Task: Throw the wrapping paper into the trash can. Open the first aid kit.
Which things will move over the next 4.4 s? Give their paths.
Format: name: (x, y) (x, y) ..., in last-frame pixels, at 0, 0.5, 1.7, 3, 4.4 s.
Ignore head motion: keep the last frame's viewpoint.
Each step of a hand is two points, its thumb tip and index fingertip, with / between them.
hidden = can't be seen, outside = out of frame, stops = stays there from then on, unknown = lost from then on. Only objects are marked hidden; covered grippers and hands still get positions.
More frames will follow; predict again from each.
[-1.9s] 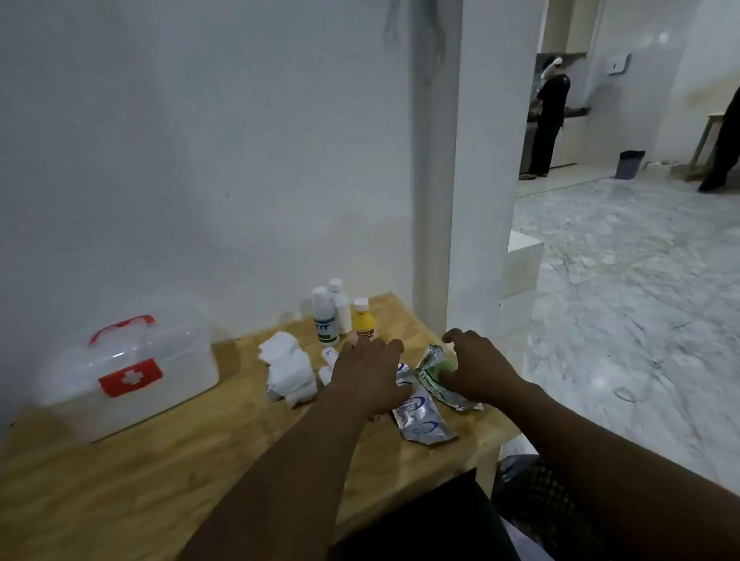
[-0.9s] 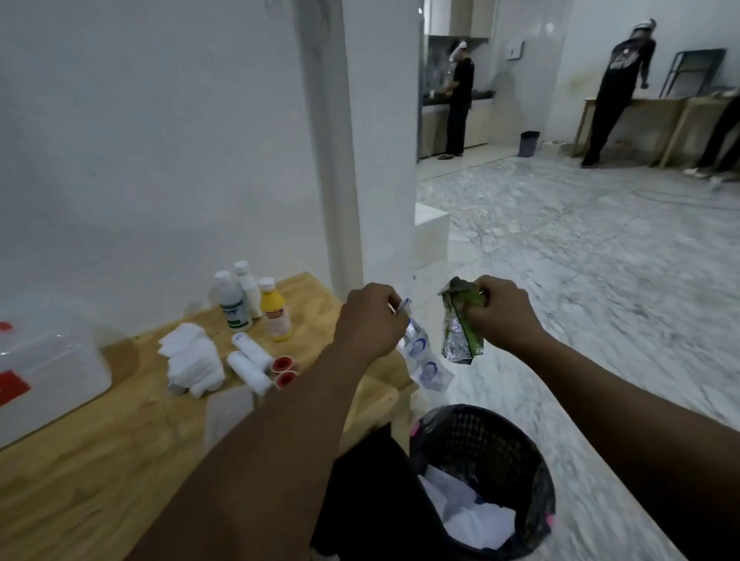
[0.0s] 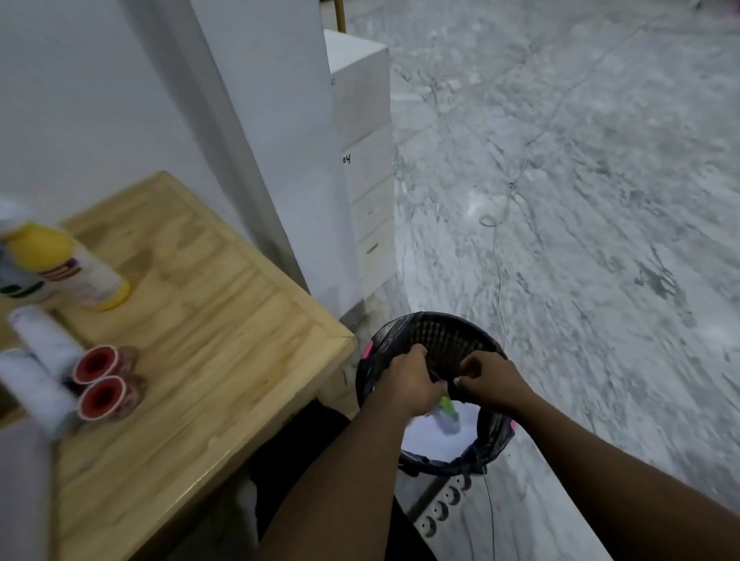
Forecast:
silver and blue wrapper: (447, 436) (431, 473) hidden hidden hidden
left hand: (443, 384)/(421, 348) (428, 343)/(427, 303) outside outside outside
right hand: (458, 381)/(463, 372) (445, 312)/(448, 307) outside outside outside

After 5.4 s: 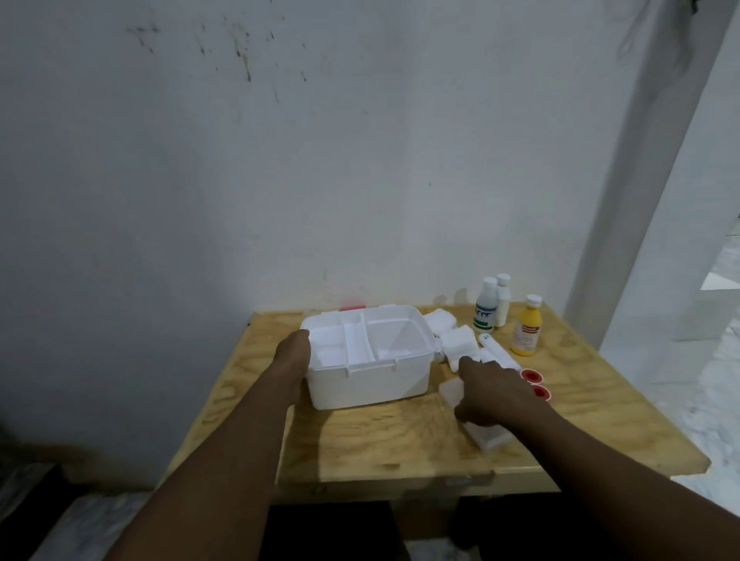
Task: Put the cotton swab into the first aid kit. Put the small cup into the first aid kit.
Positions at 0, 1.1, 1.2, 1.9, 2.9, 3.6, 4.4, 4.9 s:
small white cotton swab pack: (437, 349) (437, 349) (437, 349) (437, 349) (437, 350) (364, 288) (354, 347) (354, 347)
left hand: (305, 333)/(316, 340) (308, 323)/(324, 338) (308, 324)/(324, 339) (294, 329)/(302, 345) (302, 324)/(308, 344) (302, 325)/(307, 345) (304, 309)/(303, 332) (498, 339)/(495, 330)
right hand: (456, 407)/(462, 375) (380, 357)/(392, 349) (384, 347)/(393, 347) (345, 304)/(346, 334) (427, 330)/(435, 334) (361, 291)/(369, 285) (392, 295)/(396, 292) (572, 371)/(539, 366)

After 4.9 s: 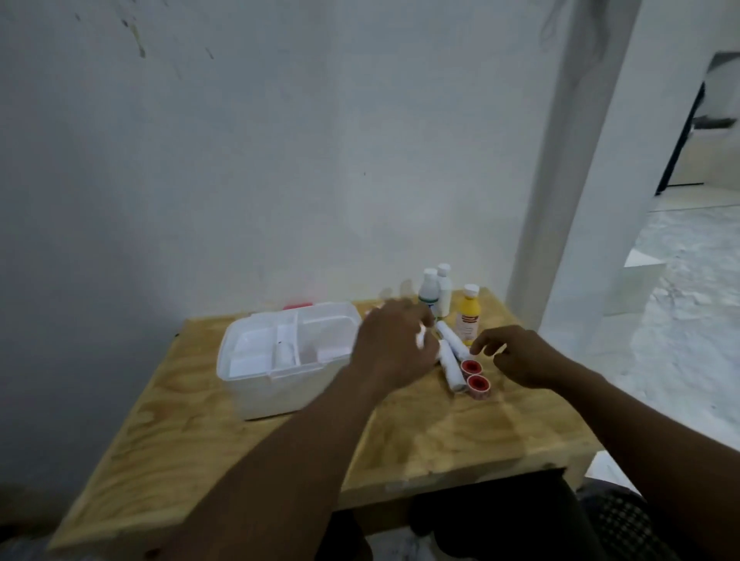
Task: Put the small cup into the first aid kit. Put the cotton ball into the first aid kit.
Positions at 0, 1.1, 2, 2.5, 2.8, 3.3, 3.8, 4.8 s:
small red and white cup: (471, 368) (303, 281) (285, 319) (287, 326) stops
small red and white cup: (478, 385) (345, 279) (281, 334) stops
white cotton pad: (374, 314) (374, 314) (374, 314) (374, 314) (374, 314) (390, 320) (388, 333) (369, 280)
white cotton pad: (403, 338) (403, 338) (403, 338) (403, 338) (403, 338) (411, 341) (418, 329) (403, 295)
left hand: (430, 335)/(428, 326) (306, 284)/(303, 281) (286, 318)/(285, 310) (283, 318)/(283, 316) (324, 291)/(325, 287) (382, 312)/(383, 299) (388, 318)/(383, 319) (367, 274)/(363, 270)
right hand: (506, 358)/(475, 356) (336, 282)/(348, 284) (296, 342)/(279, 335) (304, 330)/(296, 319) (398, 293)/(400, 289) (409, 330)/(414, 325) (416, 323)/(424, 319) (411, 291)/(416, 287)

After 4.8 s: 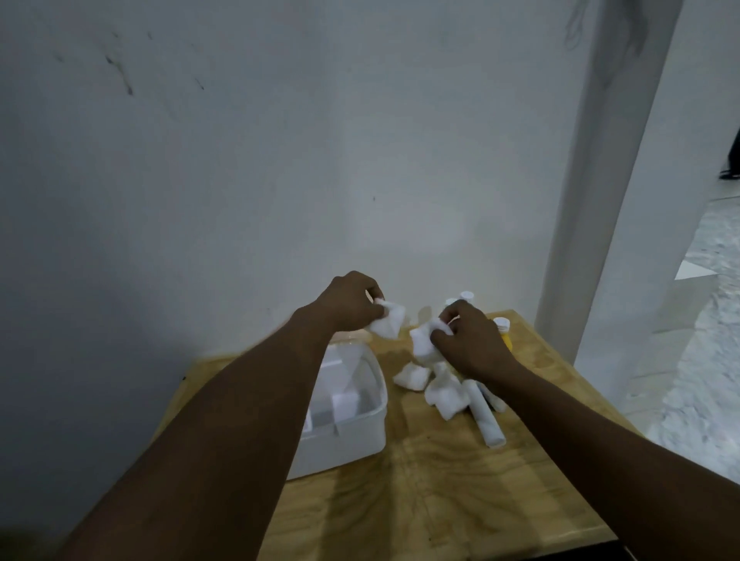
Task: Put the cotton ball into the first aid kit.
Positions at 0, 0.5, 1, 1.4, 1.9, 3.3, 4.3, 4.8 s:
white cotton pad: (387, 319) (256, 349) (256, 381) (259, 383) hidden hidden hidden hidden
white cotton pad: (427, 340) (260, 385) (241, 424) (235, 427) hidden hidden hidden hidden
white cotton pad: (412, 377) (412, 377) (412, 377) (412, 377) (412, 377) (353, 321) (260, 374) (247, 387)
white cotton pad: (446, 394) (446, 394) (446, 394) (446, 394) hidden (401, 337) (249, 412) (234, 430)
left hand: (384, 311)/(380, 306) (248, 350)/(235, 346) (259, 377)/(249, 375) (261, 387)/(256, 381) (315, 344)/(315, 342) (352, 316)/(351, 311) (264, 371)/(256, 366) (250, 376)/(262, 372)
right hand: (435, 330)/(440, 326) (270, 379)/(286, 366) (248, 402)/(267, 387) (249, 425)/(259, 429) (373, 344)/(374, 341) (413, 338)/(420, 324) (255, 407)/(275, 380) (246, 432)/(239, 425)

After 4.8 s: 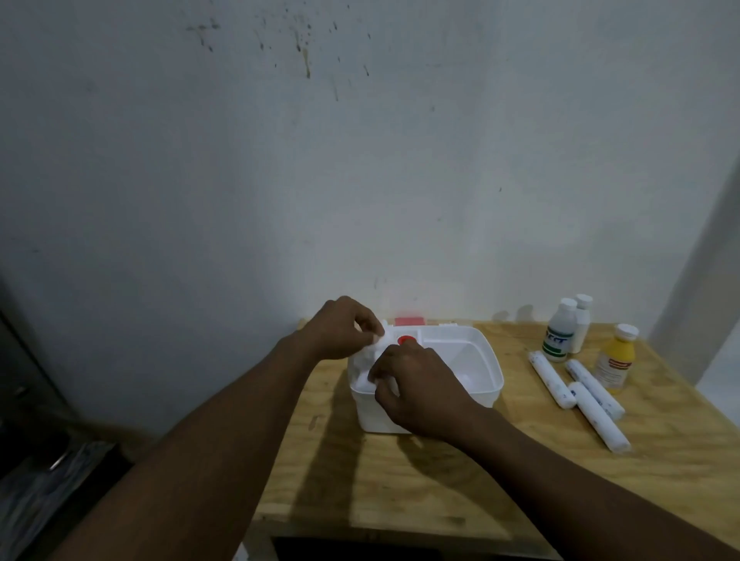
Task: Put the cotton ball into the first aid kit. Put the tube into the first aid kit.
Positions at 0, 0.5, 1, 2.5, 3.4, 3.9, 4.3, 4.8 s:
white cotton pad: (364, 377) (368, 378) (379, 372) stops
white tube: (552, 379) (552, 379) hidden (532, 291) (441, 377) stops
white tube: (599, 416) (599, 416) hidden (591, 286) (456, 379) stops
left hand: (371, 336)/(381, 334) (361, 343)/(381, 347) (404, 307)/(418, 311) (545, 277)/(534, 263) (447, 382)/(443, 370) (439, 380)/(448, 372) (439, 364)/(450, 362) (537, 350)/(538, 340)
right hand: (379, 379)/(367, 373) (383, 379)/(370, 379) (464, 330)/(453, 328) (609, 274)/(605, 276) (457, 378)/(460, 367) (462, 378)/(454, 363) (468, 365)/(458, 358) (602, 328)/(603, 317)

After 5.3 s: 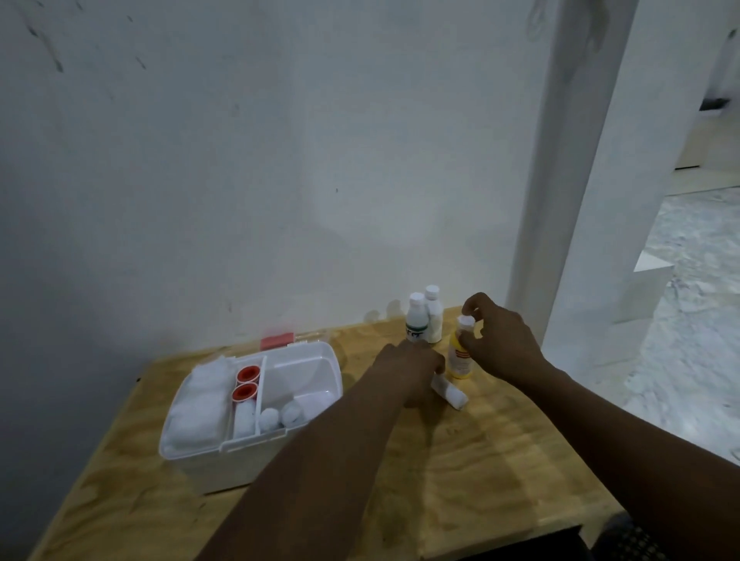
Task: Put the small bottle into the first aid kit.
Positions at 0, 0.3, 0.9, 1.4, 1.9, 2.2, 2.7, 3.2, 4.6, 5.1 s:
white tube: (446, 391) (441, 390) (303, 323) (270, 383) (274, 396) (274, 395) (274, 395) hidden hidden hidden
small yellow bottle: (461, 348) (465, 353) (381, 307) (299, 382) (293, 397) stops
white bottle with green label: (416, 320) (416, 320) (416, 320) (416, 320) (416, 320) (416, 320) (416, 320) (416, 320) (283, 327) (284, 365)
plain white bottle: (432, 313) (432, 313) (432, 313) (432, 313) (432, 313) (432, 313) (432, 313) (432, 313) (310, 347) (317, 384)
left hand: (437, 393)/(439, 366) (428, 389)/(424, 373) (293, 311)/(299, 294) (283, 397)/(280, 377) (280, 393)/(284, 377) (268, 383)/(281, 377) (300, 349)/(311, 341) (406, 314)/(407, 282) (282, 308)/(271, 296) (289, 358)/(280, 343)
right hand: (458, 331)/(465, 313) (465, 337)/(469, 325) (391, 272)/(392, 269) (301, 357)/(302, 342) (293, 382)/(291, 363) (291, 378)/(287, 361) (357, 324)/(354, 317) (429, 291)/(432, 271) (308, 323)/(307, 307) (310, 377)/(305, 364)

